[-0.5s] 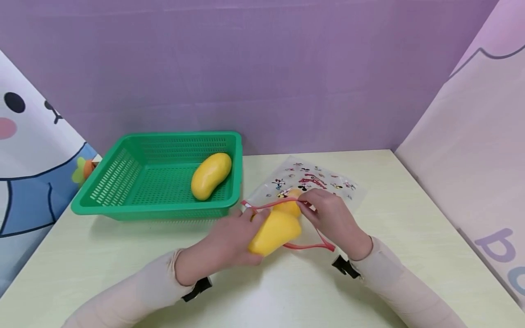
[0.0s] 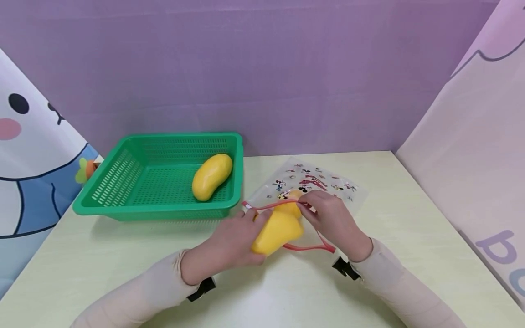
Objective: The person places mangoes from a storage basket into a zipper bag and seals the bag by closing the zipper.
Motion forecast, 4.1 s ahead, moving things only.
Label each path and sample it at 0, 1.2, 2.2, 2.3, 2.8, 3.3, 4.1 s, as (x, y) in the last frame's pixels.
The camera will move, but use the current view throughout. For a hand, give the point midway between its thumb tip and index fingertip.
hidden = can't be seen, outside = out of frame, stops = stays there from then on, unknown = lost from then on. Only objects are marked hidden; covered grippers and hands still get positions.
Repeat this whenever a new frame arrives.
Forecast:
large yellow mango: (275, 233) (277, 235) (282, 232) (283, 231) (286, 230) (289, 230) (293, 230)
left hand: (266, 235) (270, 236) (274, 234) (275, 234) (279, 232) (283, 234) (290, 235)

